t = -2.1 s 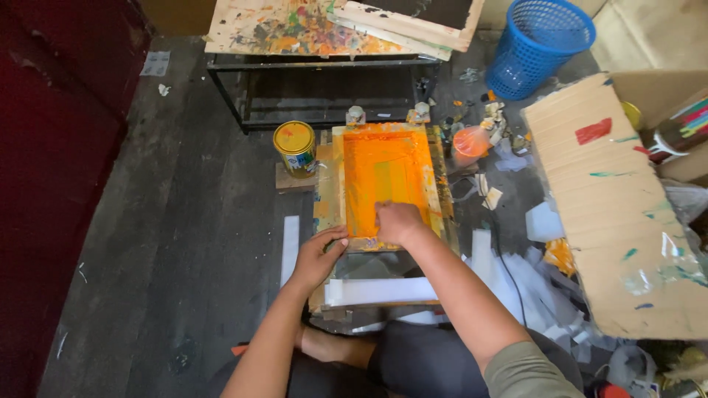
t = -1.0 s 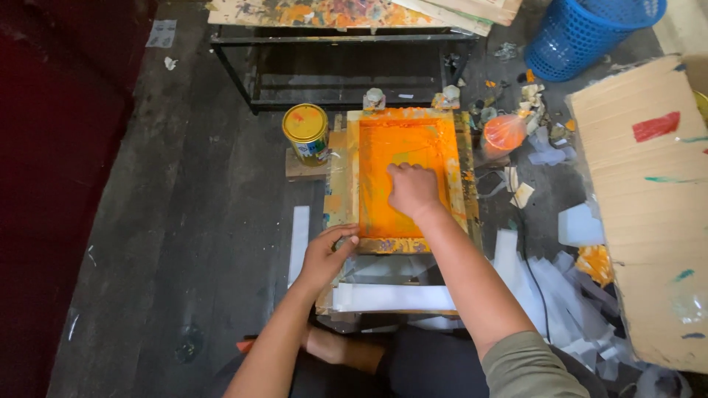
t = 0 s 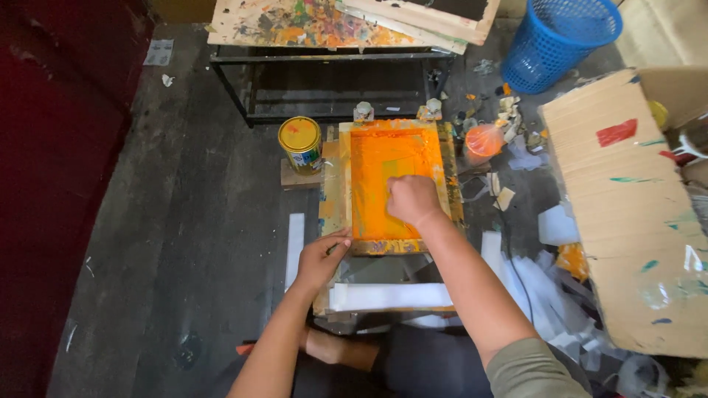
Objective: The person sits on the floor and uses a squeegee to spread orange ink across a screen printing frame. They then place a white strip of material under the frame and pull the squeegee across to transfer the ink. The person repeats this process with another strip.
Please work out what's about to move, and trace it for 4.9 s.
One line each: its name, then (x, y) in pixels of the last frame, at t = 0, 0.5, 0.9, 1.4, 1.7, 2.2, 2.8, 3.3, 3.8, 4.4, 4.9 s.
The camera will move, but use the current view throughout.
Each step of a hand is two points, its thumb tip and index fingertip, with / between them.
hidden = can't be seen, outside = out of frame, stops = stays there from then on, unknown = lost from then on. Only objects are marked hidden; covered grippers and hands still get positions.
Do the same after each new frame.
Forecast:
small wooden squeegee: (403, 187) (396, 189) (399, 234) (400, 217) (395, 184) (396, 210) (402, 214) (393, 189) (396, 217) (400, 193) (393, 194)
right hand: (397, 197)/(397, 198) (386, 206)/(378, 182) (390, 241)/(383, 231) (386, 230)/(389, 226) (390, 193)/(390, 193) (394, 229)/(382, 202) (391, 216)/(396, 222) (391, 205)/(381, 184) (398, 233)/(382, 207) (392, 204)/(394, 201) (396, 211)/(384, 185)

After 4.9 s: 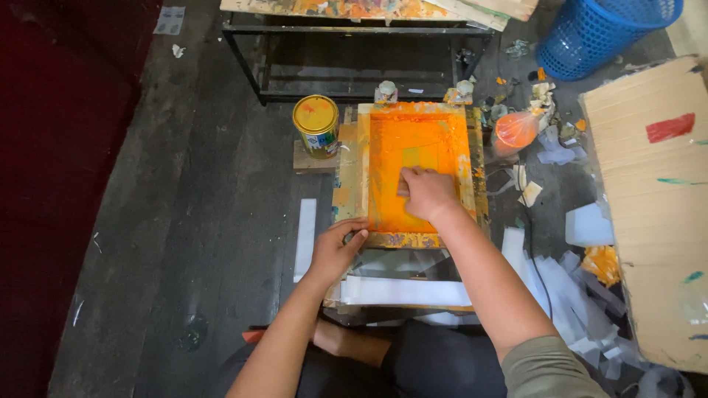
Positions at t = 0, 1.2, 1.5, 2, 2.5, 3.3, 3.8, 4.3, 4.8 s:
small wooden squeegee: (413, 182) (418, 164) (415, 172) (422, 222) (422, 179) (422, 224) (422, 178) (419, 191) (425, 221)
left hand: (366, 230)/(368, 226) (364, 230)/(368, 224) (363, 228)/(367, 225) (366, 244)/(369, 236) (365, 235)/(368, 228) (363, 242)/(368, 237) (362, 235)/(367, 230) (361, 232)/(365, 227) (365, 244)/(369, 237)
right hand: (416, 201)/(403, 173) (408, 175)/(409, 171) (410, 187)/(408, 179) (414, 236)/(407, 227) (413, 188)/(412, 188) (415, 236)/(408, 229) (413, 186)/(410, 183) (413, 206)/(404, 179) (413, 229)/(417, 223)

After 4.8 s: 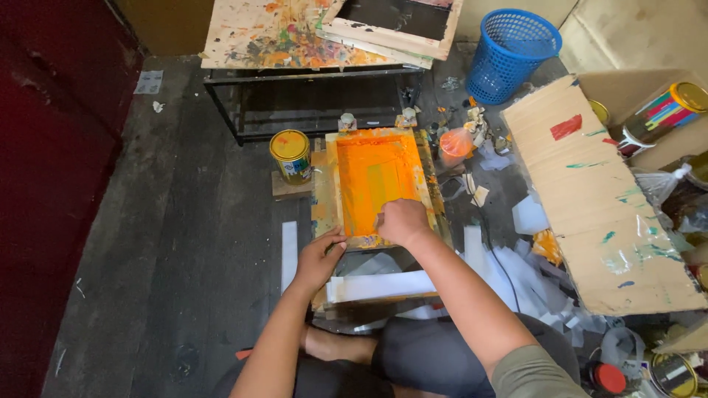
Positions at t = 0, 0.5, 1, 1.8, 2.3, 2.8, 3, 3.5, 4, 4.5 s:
small wooden squeegee: (393, 219) (386, 182) (388, 208) (383, 182) (383, 202) (391, 220) (389, 196) (386, 199) (392, 225) (384, 185)
right hand: (384, 227)/(386, 223) (384, 191)/(381, 185) (380, 225)/(381, 204) (379, 190)/(376, 184) (379, 214)/(374, 207) (381, 233)/(385, 232) (382, 205)/(383, 204) (384, 218)/(379, 198) (382, 233)/(386, 232) (374, 191)/(374, 188)

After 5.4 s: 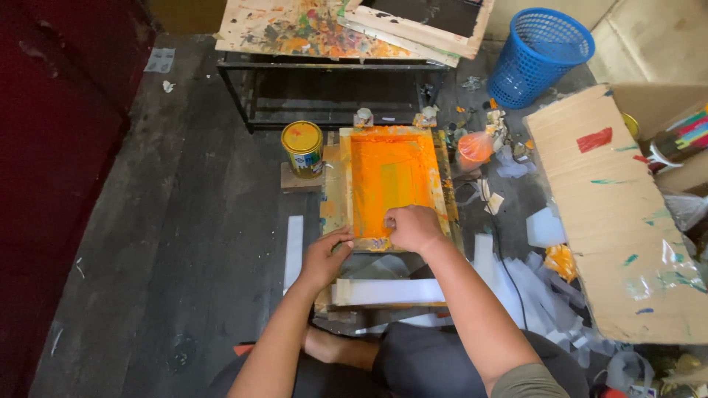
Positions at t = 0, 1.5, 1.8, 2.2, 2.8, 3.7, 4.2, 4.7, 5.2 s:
small wooden squeegee: (400, 222) (402, 191) (396, 199) (420, 239) (455, 229) (450, 227) (464, 197) stops
wooden printing screen with orange ink: (393, 186) (388, 183) (388, 182) (393, 186) (404, 188) (401, 187) (408, 171) stops
left hand: (351, 243)/(354, 238) (352, 240)/(354, 234) (351, 235)/(353, 231) (349, 238)/(341, 225) (335, 236)/(334, 225) (337, 241)/(336, 228) (371, 261)/(378, 252) (386, 260)/(390, 249) (392, 262)/(391, 250)
right hand: (399, 231)/(396, 233) (397, 199)/(395, 197) (395, 213)/(389, 189) (425, 244)/(409, 229) (440, 255)/(430, 225) (425, 251)/(421, 222) (431, 223)/(449, 198) (432, 221)/(456, 192) (435, 223)/(456, 193)

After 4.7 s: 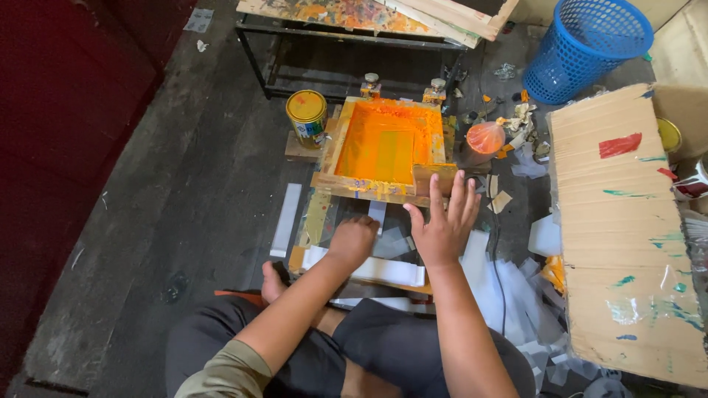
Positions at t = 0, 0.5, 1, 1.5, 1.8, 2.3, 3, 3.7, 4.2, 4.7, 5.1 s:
small wooden squeegee: (435, 180) (435, 182) (431, 187) (424, 211) (416, 206) stops
wooden printing screen with orange ink: (386, 148) (387, 149) (384, 152) (384, 166) stops
white fabric strip: (377, 212) (377, 213) (374, 224) (360, 251) (366, 240) (380, 239) (371, 231) (348, 213) (348, 209) (346, 209) (314, 226)
left hand: (369, 238)/(375, 228) (374, 240)/(375, 229) (339, 244)/(344, 235) (314, 233)/(319, 225) (317, 226)/(315, 217) (340, 235)/(345, 225) (333, 226)/(330, 213) (307, 207)/(304, 198) (300, 201)/(304, 192) (291, 201)/(305, 188) (352, 230)/(353, 218)
right hand: (407, 203)/(433, 176) (410, 206)/(433, 177) (409, 209)/(435, 178) (401, 232)/(419, 192) (387, 238)/(395, 192) (357, 243)/(359, 214) (373, 225)/(369, 218) (402, 211)/(397, 203) (405, 209)/(401, 200) (404, 210)/(399, 202) (377, 223)/(371, 215)

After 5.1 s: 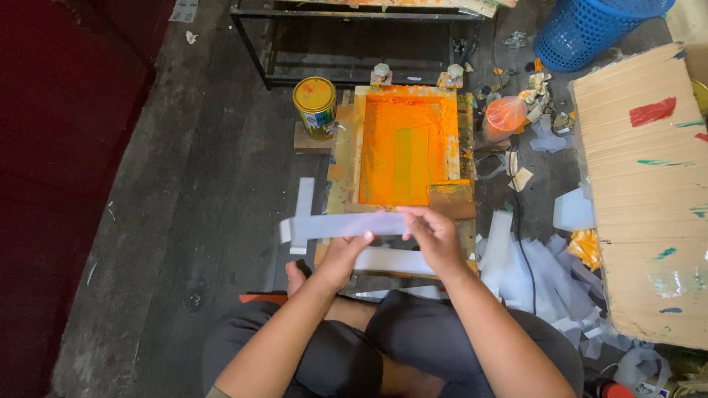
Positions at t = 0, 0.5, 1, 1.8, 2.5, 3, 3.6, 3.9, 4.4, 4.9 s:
white fabric strip: (344, 226) (330, 235) (378, 207) (389, 197) (401, 199) (431, 224) (430, 231) (435, 229) (405, 214) (394, 208)
left hand: (384, 226)/(379, 212) (388, 233)/(382, 224) (342, 207)/(345, 206) (332, 202)/(335, 194) (342, 209)/(338, 195) (371, 226)/(368, 212) (383, 237)/(380, 221) (382, 235)/(377, 220) (349, 212)/(345, 201) (337, 208)/(334, 198)
right hand: (410, 217)/(401, 209) (388, 231)/(381, 223) (435, 203)/(430, 194) (449, 200)/(442, 191) (459, 201)/(458, 174) (415, 221)/(407, 202) (392, 232)/(388, 213) (397, 229)/(395, 211) (421, 212)/(421, 199) (432, 203)/(430, 194)

